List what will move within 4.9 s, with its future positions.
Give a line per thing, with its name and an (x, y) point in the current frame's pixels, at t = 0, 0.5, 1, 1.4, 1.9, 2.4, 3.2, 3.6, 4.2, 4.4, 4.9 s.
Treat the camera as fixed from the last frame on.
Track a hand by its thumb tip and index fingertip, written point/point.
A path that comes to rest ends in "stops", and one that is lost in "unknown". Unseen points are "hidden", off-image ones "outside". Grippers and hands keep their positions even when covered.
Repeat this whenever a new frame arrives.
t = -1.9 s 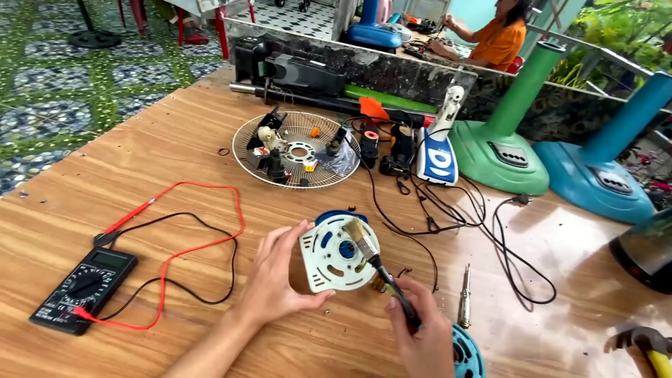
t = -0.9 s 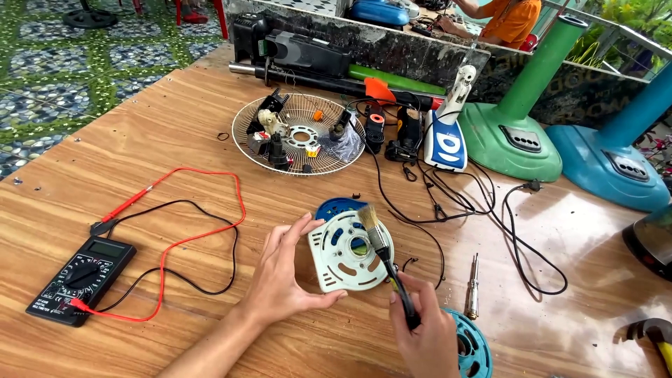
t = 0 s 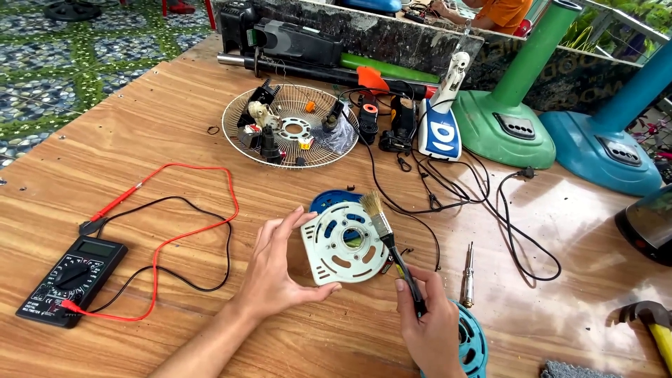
paintbrush with black handle: (394, 253) (412, 248) (428, 254) (382, 257) (367, 261) (375, 264) (368, 262) (368, 257) (419, 231) (422, 241) (407, 259)
right hand: (400, 285)/(404, 276) (414, 281)/(420, 274) (405, 289)/(396, 289) (384, 290)/(377, 308) (375, 297)/(368, 319) (388, 284)/(383, 319) (388, 280)/(374, 308) (386, 288)/(363, 296) (436, 274)/(431, 266) (453, 269)/(446, 262) (440, 278)/(438, 271)

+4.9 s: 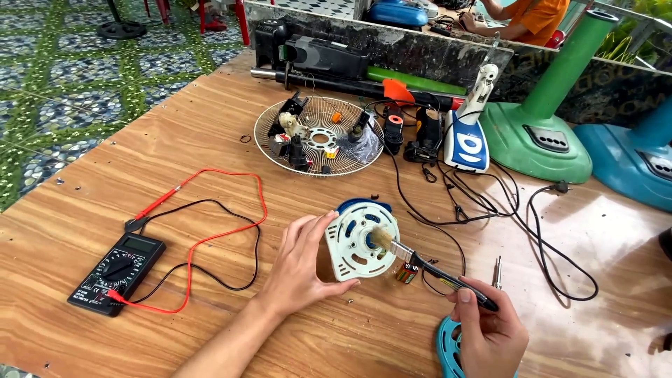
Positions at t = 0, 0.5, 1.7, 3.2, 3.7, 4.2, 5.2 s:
white round plastic fan motor cover: (362, 243) (363, 241) (375, 239) (369, 252) (366, 242) (369, 246) (370, 250)
paintbrush with black handle: (432, 270) (423, 276) (436, 282) (449, 284) (442, 282) (442, 289) (462, 273)
left hand: (358, 284)/(332, 214) (359, 279)/(346, 228) (346, 263)/(369, 247) (359, 298)/(346, 221) (359, 290)/(331, 212) (361, 293)/(339, 223) (362, 298)/(342, 226)
right hand: (466, 290)/(464, 283) (451, 297)/(451, 287) (464, 298)/(466, 289) (491, 299)/(495, 294) (478, 302)/(481, 295) (475, 306)/(479, 300) (496, 287)/(500, 284)

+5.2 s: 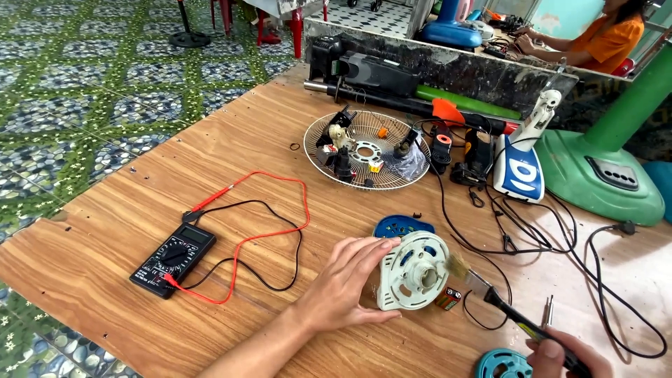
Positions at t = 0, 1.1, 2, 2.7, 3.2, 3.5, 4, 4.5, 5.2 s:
white round plastic fan motor cover: (414, 272) (405, 259) (403, 259) (407, 264) (408, 267) (409, 268) (407, 267) (407, 271) (399, 259)
paintbrush with black handle: (509, 311) (442, 311) (475, 313) (446, 316) (459, 314) (450, 310) (453, 312) (442, 314) (499, 302)
left hand: (400, 321)/(388, 244) (403, 305)/(380, 237) (399, 306)/(377, 235) (402, 311)/(386, 244) (402, 313)/(386, 245) (402, 318)/(389, 246) (400, 317)/(390, 246) (400, 317)/(392, 251) (390, 302)/(382, 220)
right hand: (549, 333)/(554, 330) (441, 350)/(441, 341) (485, 359)/(492, 349) (471, 362)/(469, 355) (482, 356)/(484, 348) (471, 348)/(470, 340) (477, 347)/(476, 339) (462, 348)/(464, 339) (527, 343)/(527, 327)

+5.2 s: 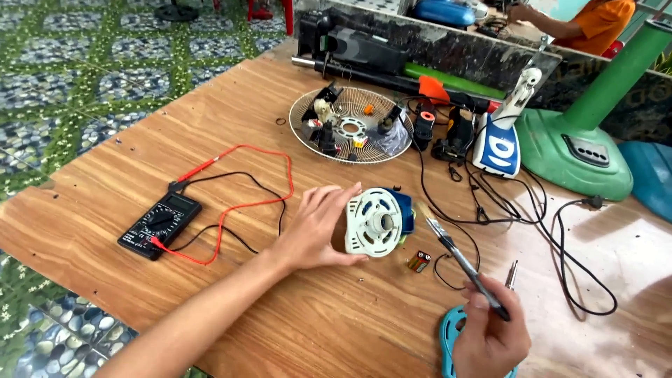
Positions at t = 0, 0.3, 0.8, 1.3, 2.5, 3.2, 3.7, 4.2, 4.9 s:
white round plastic fan motor cover: (374, 223) (363, 226) (362, 230) (361, 233) (358, 228) (361, 231) stops
paintbrush with black handle: (462, 259) (410, 271) (390, 278) (397, 275) (430, 271) (419, 292) (430, 258) (420, 258) (434, 253)
left hand: (366, 262)/(358, 186) (351, 270)/(339, 202) (351, 272)/(337, 206) (353, 279)/(335, 209) (352, 274)/(331, 210) (352, 276)/(334, 213) stops
right hand: (484, 293)/(486, 280) (443, 297)/(435, 282) (407, 313)/(406, 289) (419, 309)/(415, 289) (453, 293)/(443, 289) (459, 299)/(443, 303) (454, 294)/(457, 276) (444, 286)/(444, 271) (461, 283)/(461, 270)

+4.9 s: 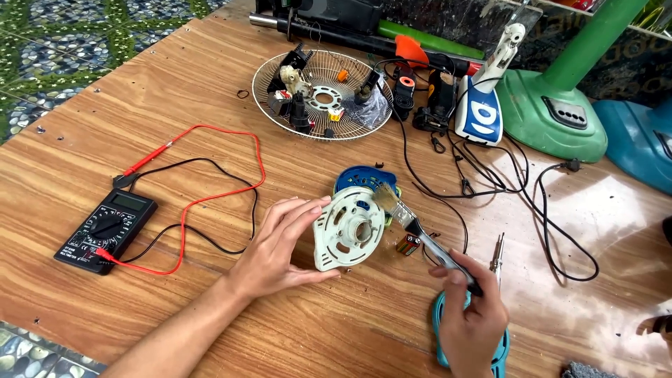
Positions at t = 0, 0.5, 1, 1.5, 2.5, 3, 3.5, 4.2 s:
white round plastic fan motor cover: (350, 228) (350, 228) (349, 228) (346, 225) (301, 210) (308, 220) (327, 211) (341, 219)
paintbrush with black handle: (427, 240) (401, 250) (429, 255) (420, 255) (472, 227) (444, 233) (401, 253) (420, 245)
left hand: (343, 276)/(319, 209) (344, 275)/(321, 209) (343, 277)/(321, 210) (340, 274)/(317, 207) (312, 242)/(272, 173) (315, 266)/(286, 181) (318, 258)/(297, 182) (333, 264)/(321, 205)
right hand: (457, 271)/(456, 257) (431, 278)/(428, 261) (463, 276)/(459, 268) (454, 275)/(444, 268) (497, 275)/(493, 248) (470, 276)/(465, 254) (425, 277)/(424, 261) (438, 271)/(443, 257)

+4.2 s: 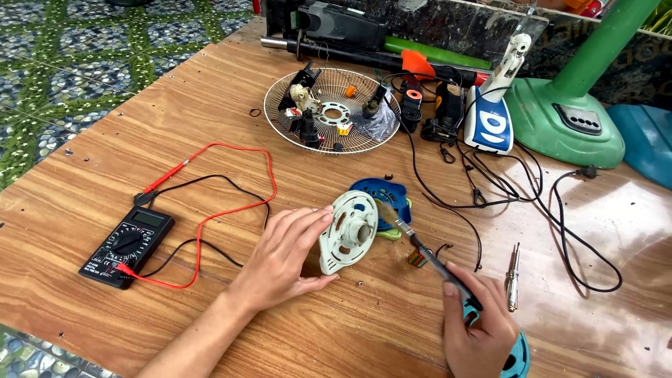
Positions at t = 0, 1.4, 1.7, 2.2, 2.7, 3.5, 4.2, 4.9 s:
white round plastic fan motor cover: (349, 230) (349, 230) (349, 231) (349, 231) (332, 208) (341, 227) (337, 226) (345, 230)
paintbrush with black handle: (428, 255) (417, 268) (416, 281) (414, 283) (437, 275) (428, 255) (401, 271) (415, 261)
left hand: (342, 275)/(328, 217) (340, 277)/(325, 216) (338, 278)/(325, 215) (340, 278)/(325, 216) (322, 247)/(277, 181) (294, 228)/(342, 233) (289, 229)/(333, 241) (305, 256)/(332, 214)
right hand: (447, 281)/(452, 267) (441, 293)/(445, 280) (440, 301)/(444, 291) (438, 303)/(440, 292) (460, 298)/(462, 288) (461, 284)/(462, 271) (425, 293)/(424, 277) (429, 284)/(433, 267)

